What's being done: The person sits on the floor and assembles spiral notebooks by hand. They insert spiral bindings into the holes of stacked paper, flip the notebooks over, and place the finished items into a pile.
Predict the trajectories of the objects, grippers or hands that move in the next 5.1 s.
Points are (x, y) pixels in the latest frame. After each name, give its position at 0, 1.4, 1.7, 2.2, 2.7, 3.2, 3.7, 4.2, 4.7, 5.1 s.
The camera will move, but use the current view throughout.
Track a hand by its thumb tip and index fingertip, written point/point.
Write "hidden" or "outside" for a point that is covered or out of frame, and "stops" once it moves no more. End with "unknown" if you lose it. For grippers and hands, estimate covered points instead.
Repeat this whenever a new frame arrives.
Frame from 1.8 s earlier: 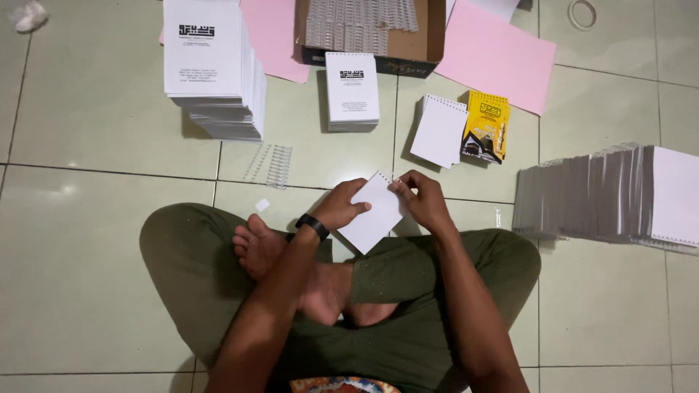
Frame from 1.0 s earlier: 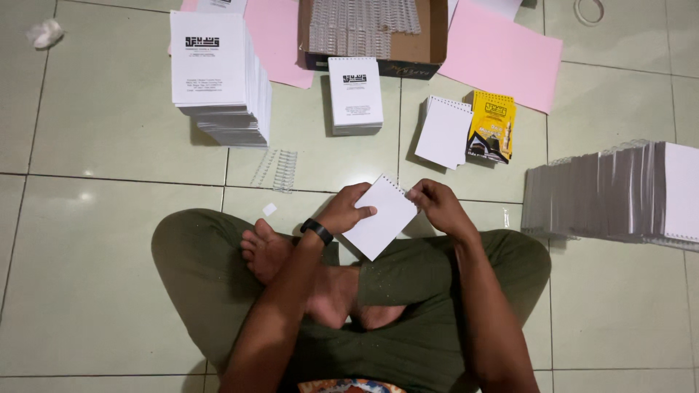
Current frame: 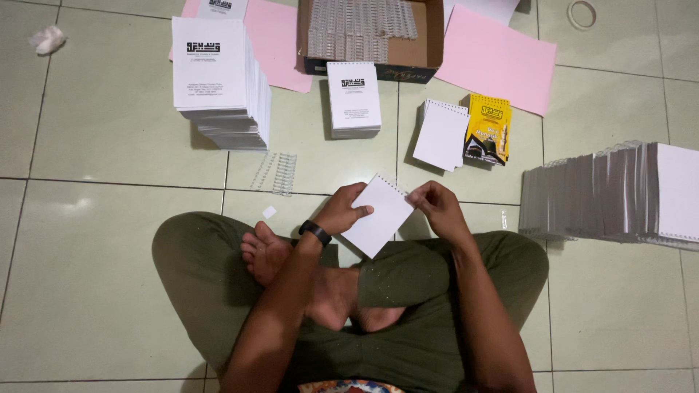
white spiral notebook: (376, 216) (379, 224) (379, 224) (378, 224) (377, 225) (380, 225) (379, 223) (380, 219) (369, 265) (365, 316)
left hand: (373, 209)/(376, 196) (375, 217)/(380, 204) (376, 217)/(380, 203) (375, 217)/(379, 203) (380, 219)/(379, 197) (381, 218)/(378, 194) (381, 219)/(377, 194) (377, 216)/(379, 194) (370, 272)/(380, 265) (374, 351)/(385, 339)
right hand: (407, 195)/(412, 196) (402, 203)/(406, 197) (397, 204)/(401, 196) (393, 200)/(400, 194) (392, 199)/(397, 194) (391, 192)/(393, 192) (387, 193)/(390, 189) (392, 201)/(396, 185) (421, 296)/(432, 256) (431, 356)/(451, 326)

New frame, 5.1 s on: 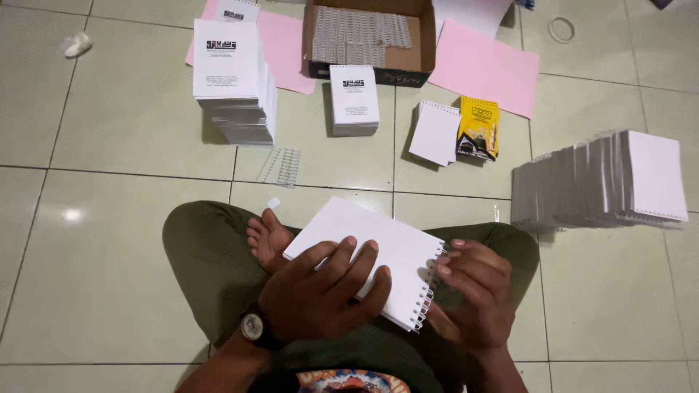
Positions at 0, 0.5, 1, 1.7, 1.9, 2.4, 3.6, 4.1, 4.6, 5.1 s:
white spiral notebook: (366, 260) (357, 283) (376, 293) (380, 283) (380, 281) (378, 283) (380, 284) (386, 283) (379, 282) (388, 283)
left hand: (374, 283)/(383, 273) (357, 305)/(370, 288) (355, 295)/(375, 283) (385, 293)/(382, 278) (376, 287)/(383, 273) (385, 292)/(379, 273) (360, 281)/(368, 263) (382, 293)/(382, 277) (380, 305)/(389, 294) (383, 306)/(389, 294)
right hand: (425, 299)/(442, 270) (420, 313)/(415, 284) (421, 308)/(421, 284) (407, 284)/(406, 273) (410, 278)/(400, 267) (404, 278)/(403, 268) (415, 282)/(419, 271) (419, 293)/(423, 274) (448, 339)/(443, 333) (419, 322)/(427, 333)

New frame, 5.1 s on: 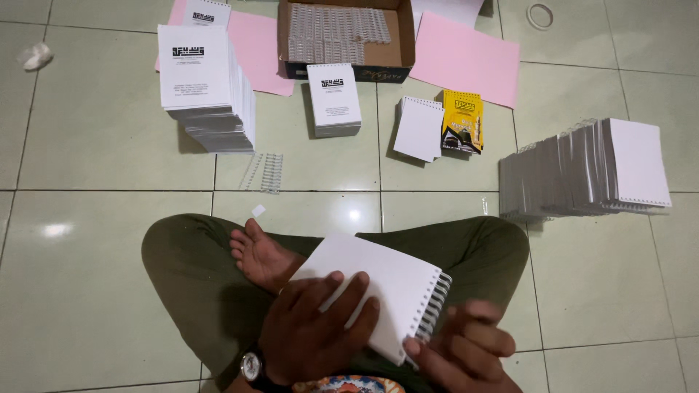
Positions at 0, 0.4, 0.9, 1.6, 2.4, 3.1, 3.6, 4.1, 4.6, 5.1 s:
white spiral notebook: (371, 293) (380, 220) (360, 153) (384, 175) (569, 160) (658, 156) (660, 151) (652, 155) (655, 143) hidden
left hand: (367, 318)/(372, 305) (357, 224)/(354, 214) (351, 162)/(342, 150) (376, 186)/(371, 167) (389, 205)/(370, 216) (383, 198)/(368, 207) (382, 198)/(367, 207) (381, 196)/(366, 207) (378, 196)/(367, 204) (331, 156)/(337, 167)
right hand: (406, 330)/(414, 343) (389, 236)/(442, 171) (367, 168)/(371, 162) (395, 166)/(410, 150) (617, 187)/(626, 177) (665, 187)/(682, 203) (664, 181)/(691, 191) (670, 190)/(692, 209) (558, 178)/(563, 172) (334, 77)/(366, 83)

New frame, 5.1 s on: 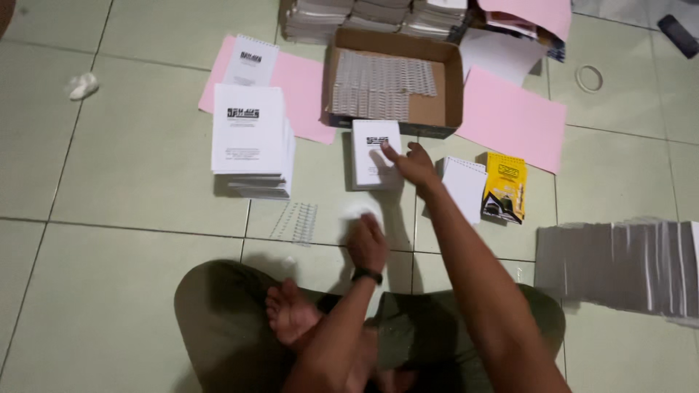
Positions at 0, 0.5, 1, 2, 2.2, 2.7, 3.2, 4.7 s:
small stack of punched white pages with black logo: (377, 153) (381, 168) (386, 207) (386, 184) (385, 185) (384, 185) (387, 182) (374, 201)
left hand: (368, 218)/(371, 227) (374, 175)/(357, 167) (399, 204)/(346, 168) (390, 208)/(354, 155) (387, 209)/(361, 160) (389, 211)/(358, 156) (389, 210)/(360, 158) (387, 235)/(378, 188)
right hand: (382, 144)/(411, 146) (367, 171)/(384, 181) (380, 233)/(409, 189) (383, 207)/(379, 203) (382, 213)/(380, 197) (366, 222)/(388, 168) (400, 221)/(418, 156) (376, 198)/(390, 185)

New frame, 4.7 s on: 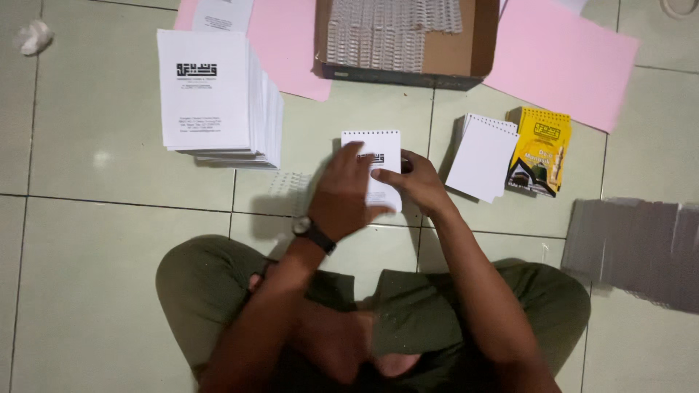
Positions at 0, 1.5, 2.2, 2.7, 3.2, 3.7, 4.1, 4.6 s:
left hand: (384, 214)/(373, 159) (372, 192)/(364, 176) (376, 194)/(363, 181) (379, 195)/(376, 168) stops
right hand: (369, 172)/(392, 151) (406, 213)/(407, 201) stops

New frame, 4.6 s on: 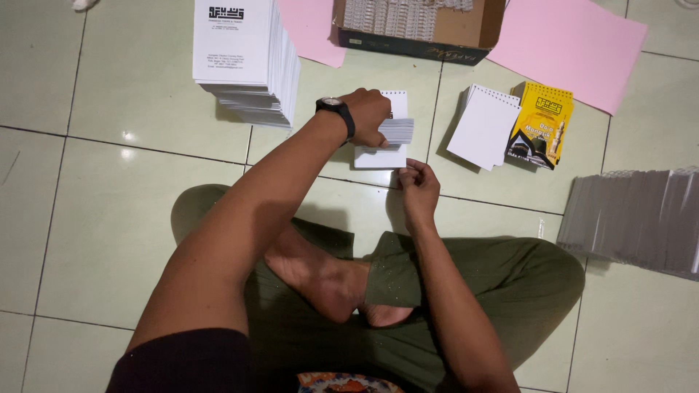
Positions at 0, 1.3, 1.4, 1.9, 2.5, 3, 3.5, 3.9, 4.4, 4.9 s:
right hand: (404, 171)/(407, 162) (398, 166)/(405, 154) (397, 163)/(405, 154) (399, 148)/(412, 143) (397, 150)/(411, 145) (397, 154)/(411, 145) (397, 159)/(410, 145) (401, 148)/(410, 149) (403, 149)/(396, 156) (398, 170)/(408, 156)

